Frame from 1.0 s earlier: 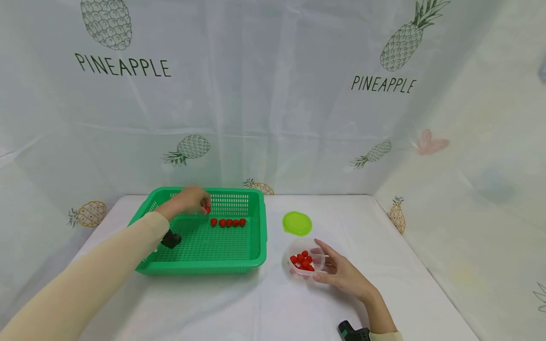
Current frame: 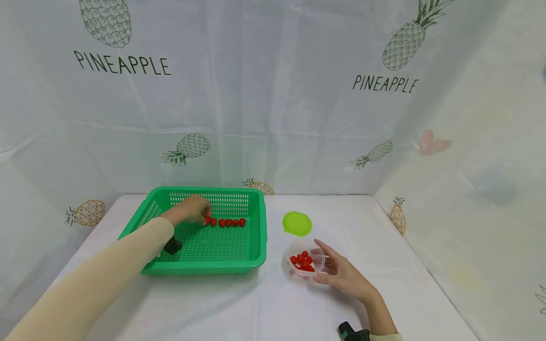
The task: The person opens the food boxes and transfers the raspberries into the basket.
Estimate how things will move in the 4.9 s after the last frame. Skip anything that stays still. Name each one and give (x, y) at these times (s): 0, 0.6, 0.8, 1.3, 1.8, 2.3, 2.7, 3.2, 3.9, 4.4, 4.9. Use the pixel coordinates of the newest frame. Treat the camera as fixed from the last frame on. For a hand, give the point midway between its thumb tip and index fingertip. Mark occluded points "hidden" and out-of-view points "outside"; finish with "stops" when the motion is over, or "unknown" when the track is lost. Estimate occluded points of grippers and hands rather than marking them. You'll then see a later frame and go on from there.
left hand: (205, 224) (206, 224) (206, 225) (212, 216) (243, 216) (275, 232) (301, 248) (309, 259) (309, 265) stops

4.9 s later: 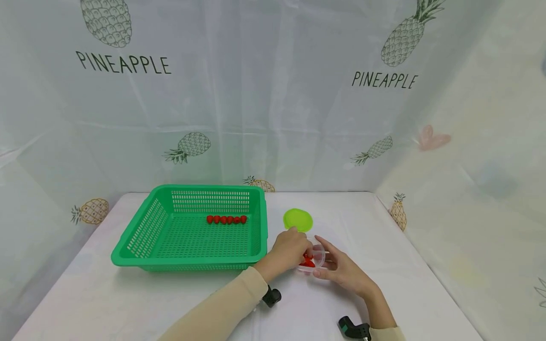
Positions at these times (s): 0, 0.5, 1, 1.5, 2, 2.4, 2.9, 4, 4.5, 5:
red raspberry: hidden hidden (310, 256) (307, 240) (286, 219) (241, 189) (212, 194) (202, 217) stops
left hand: (309, 261) (309, 262) (311, 257) (311, 241) (289, 222) (242, 191) (211, 196) (200, 219) stops

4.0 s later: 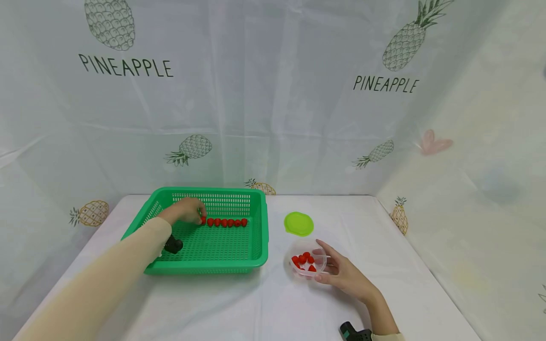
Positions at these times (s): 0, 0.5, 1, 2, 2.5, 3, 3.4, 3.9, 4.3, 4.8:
left hand: (200, 222) (202, 223) (202, 223) (212, 211) (231, 211) (257, 218) (283, 229) (304, 248) (307, 256) (309, 259)

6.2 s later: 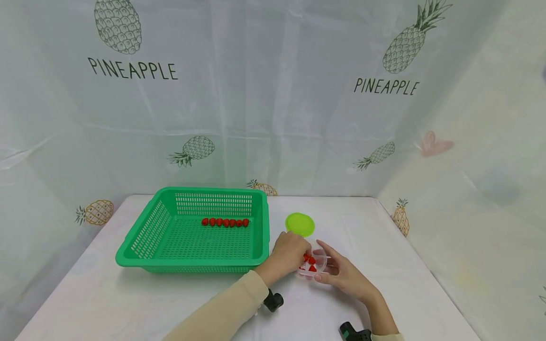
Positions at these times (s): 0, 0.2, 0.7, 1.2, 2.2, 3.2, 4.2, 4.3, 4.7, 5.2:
red raspberry: (305, 257) (305, 250) (271, 217) (223, 204) (194, 216) (198, 221) stops
left hand: (309, 261) (308, 255) (273, 222) (222, 208) (193, 219) (197, 223) (223, 209) (231, 211) (261, 223) (292, 240)

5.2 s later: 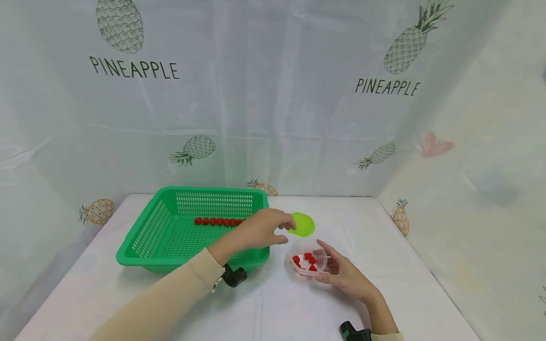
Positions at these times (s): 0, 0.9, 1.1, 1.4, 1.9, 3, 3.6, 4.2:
red raspberry: (296, 259) (296, 259) (296, 259) (296, 259) (296, 261) (297, 237) (249, 203) (203, 203)
left hand: (293, 240) (304, 259) (303, 258) (302, 257) (302, 260) (301, 244) (250, 208) (204, 207)

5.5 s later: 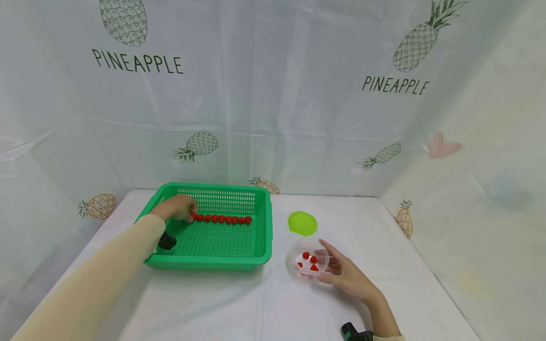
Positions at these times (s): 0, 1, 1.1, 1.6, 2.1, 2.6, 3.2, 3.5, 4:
left hand: (191, 220) (197, 212) (203, 209) (246, 216) (280, 232) (307, 247) (310, 255) stops

